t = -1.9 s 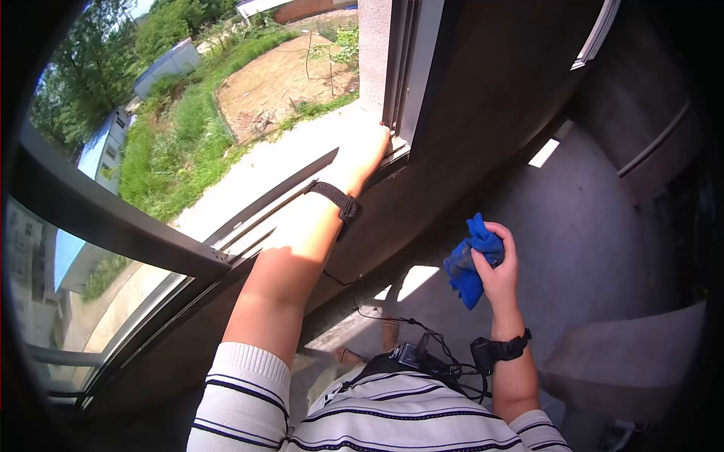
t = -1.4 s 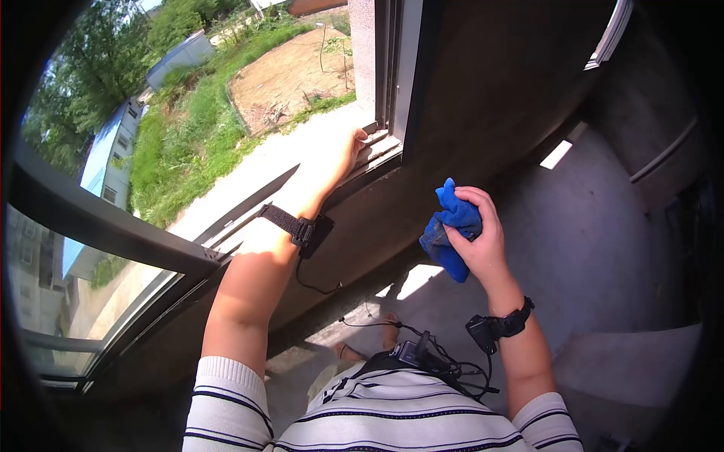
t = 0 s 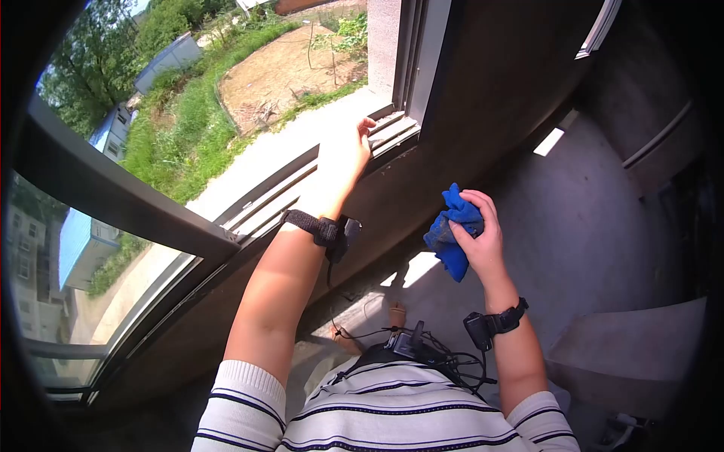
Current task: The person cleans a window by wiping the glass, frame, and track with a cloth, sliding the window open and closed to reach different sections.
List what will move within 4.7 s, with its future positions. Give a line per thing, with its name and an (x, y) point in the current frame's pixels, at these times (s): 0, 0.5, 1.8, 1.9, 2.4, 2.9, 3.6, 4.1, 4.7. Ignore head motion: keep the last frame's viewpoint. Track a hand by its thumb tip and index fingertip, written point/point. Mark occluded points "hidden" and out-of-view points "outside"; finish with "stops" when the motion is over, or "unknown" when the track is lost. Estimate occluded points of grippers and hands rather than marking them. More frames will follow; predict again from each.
blue cleaning cloth: (454, 232) (399, 162) (400, 157) (372, 163) (238, 331) (223, 378) (194, 420) (201, 406) (193, 433)
left hand: (367, 134)/(365, 129) (297, 294)/(304, 285) (270, 346)/(273, 339) (269, 350)/(271, 343) (214, 351)/(226, 330) (216, 379)/(224, 363) (183, 423)/(175, 411) (193, 415)/(194, 408) (186, 444)/(182, 435)
right hand: (453, 223)/(462, 197) (390, 158)/(406, 139) (393, 145)/(389, 129) (367, 163)/(360, 145) (231, 316)/(222, 293) (206, 378)/(213, 362) (194, 403)/(184, 393) (197, 396)/(190, 393) (194, 422)/(165, 416)

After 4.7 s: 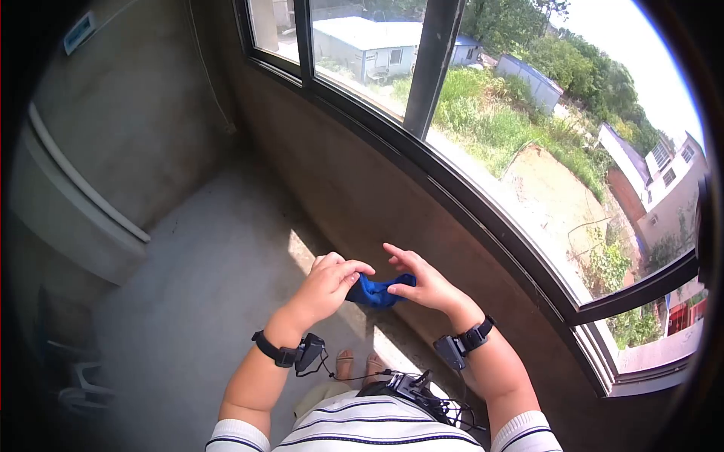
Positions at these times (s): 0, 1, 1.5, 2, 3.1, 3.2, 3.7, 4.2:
blue cleaning cloth: (378, 290) (274, 188) (267, 155) (360, 39) outside (335, 21) (486, 32) (338, 20)
dark-framed sliding window sash: (520, 113) (520, 113) (520, 113) (520, 113) (473, 0) outside (442, 4) (431, 4)
left hand: (355, 276)/(367, 271) (282, 201)/(290, 196) (261, 157)/(268, 151) (330, 40)/(331, 23) (309, 41)/(307, 32) (306, 37)/(305, 31) (312, 36)/(305, 31) (310, 29)/(308, 28)
right hand: (390, 288)/(388, 244) (282, 198)/(294, 169) (316, 142)/(320, 142) (374, 40)/(416, 22) outside (332, 24)/outside (509, 2)/outside (337, 19)/outside

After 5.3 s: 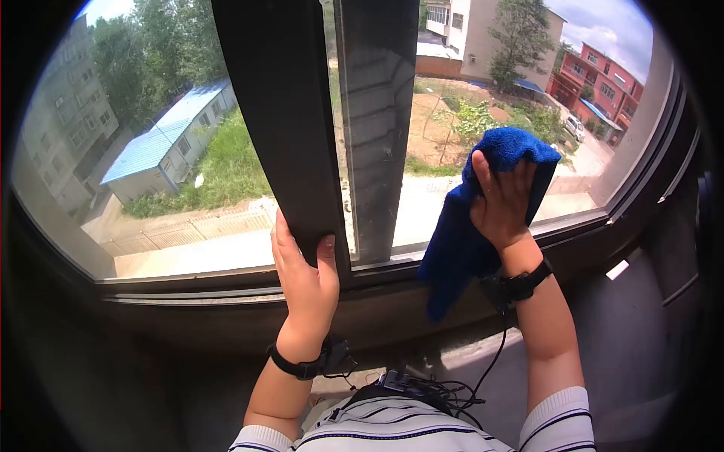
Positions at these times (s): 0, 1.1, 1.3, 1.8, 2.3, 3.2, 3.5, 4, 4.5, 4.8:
blue cleaning cloth: (484, 215) (375, 226) (419, 250) (325, 336) (325, 217) (363, 305) (415, 296) (457, 86) (426, 205) outside
dark-framed sliding window sash: (498, 102) (492, 117) (493, 135) (493, 135) (493, 135) (493, 135) (493, 135) (519, 104) (532, 82) (521, 77)
left hand: (319, 236)/(274, 208) (325, 283)/(322, 245) (335, 326)/(343, 320) (349, 366)/(338, 323) (403, 225)/(420, 196) (363, 323)/(366, 294) (400, 336)/(395, 291) (353, 229)/(320, 194) stops
right hand: (473, 190)/(462, 154) (389, 190)/(378, 149) (490, 194)/(492, 158) (357, 356)/(318, 335) (473, 319)/(471, 295) (385, 354)/(395, 288) (408, 313)/(426, 281) (379, 77)/(376, 15) (416, 222)/(391, 218) unknown

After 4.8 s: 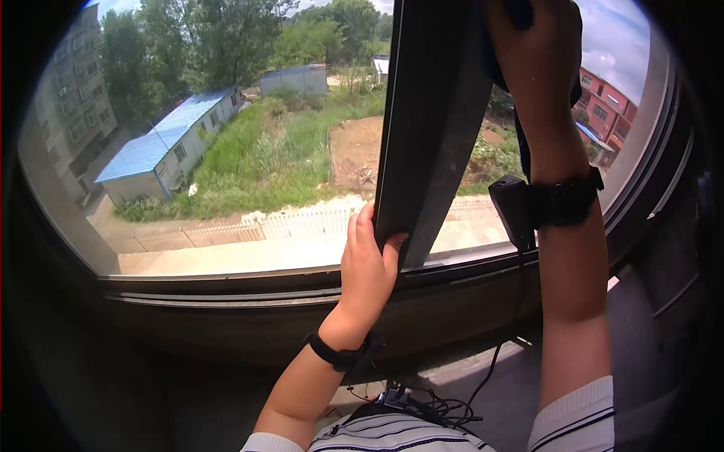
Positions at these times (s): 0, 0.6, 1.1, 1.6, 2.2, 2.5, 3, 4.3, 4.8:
blue cleaning cloth: (515, 51) (455, 234) (456, 210) (466, 231) (428, 217) (484, 194) (452, 202) (326, 201) (328, 204)
dark-framed sliding window sash: (543, 119) (555, 120) (546, 129) (549, 128) (551, 135) (541, 126) stops
left hand: (401, 232)/(373, 203) (399, 231)/(373, 201) (402, 234)/(376, 204) (419, 232)/(397, 199) (407, 261)/(395, 238) (381, 248)/(389, 225) (384, 274)/(392, 242) (376, 211)/(390, 189) (360, 228)/(373, 209)
right hand: (490, 17)/outside (447, 250)/(434, 243) (439, 237)/(436, 211) (455, 249)/(457, 229) (421, 250)/(413, 227) (479, 199)/(482, 167) (444, 215)/(451, 176) (456, 110)/(455, 52) (457, 114)/(449, 60)

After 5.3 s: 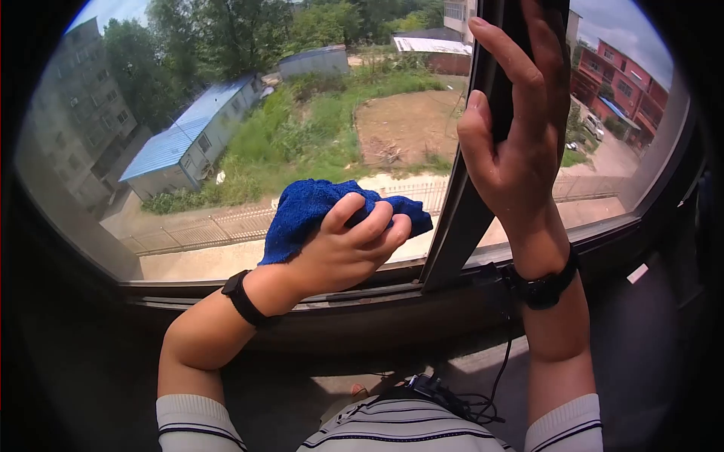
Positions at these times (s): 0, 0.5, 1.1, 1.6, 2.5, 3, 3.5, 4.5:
blue cleaning cloth: (328, 212) (133, 96) (277, 263) (334, 224) (301, 275) (207, 289) (175, 303) (360, 283)
left hand: (383, 239)/(393, 225) (129, 12)/outside (310, 290)/(318, 276) (371, 238)/(395, 223) (328, 300)/(340, 276) (226, 297)/(236, 287) (172, 313)/(171, 303) (282, 390)/(278, 364)

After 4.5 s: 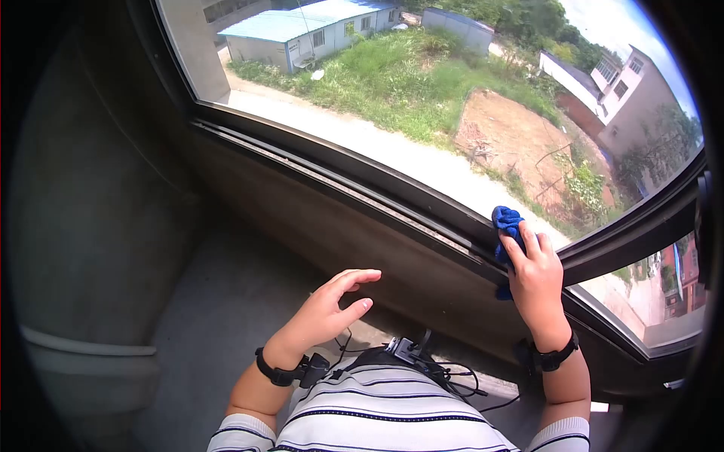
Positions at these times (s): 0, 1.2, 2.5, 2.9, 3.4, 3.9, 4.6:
blue cleaning cloth: (508, 243) (300, 157) (464, 231) (330, 159) (223, 115) (195, 109) (279, 150)
left hand: (368, 304)/(377, 273) (217, 249)/(226, 242) (264, 237)/(274, 232) (218, 214)/(227, 208) (184, 203)/(192, 200) (174, 207)/(182, 205) (188, 206)/(196, 202)
right hand: (521, 259)/(507, 233) (311, 180)/(301, 152) (454, 253)/(478, 210) (324, 188)/(333, 145) (221, 125)/(223, 111) (199, 121)/(199, 105) (281, 164)/(284, 132)

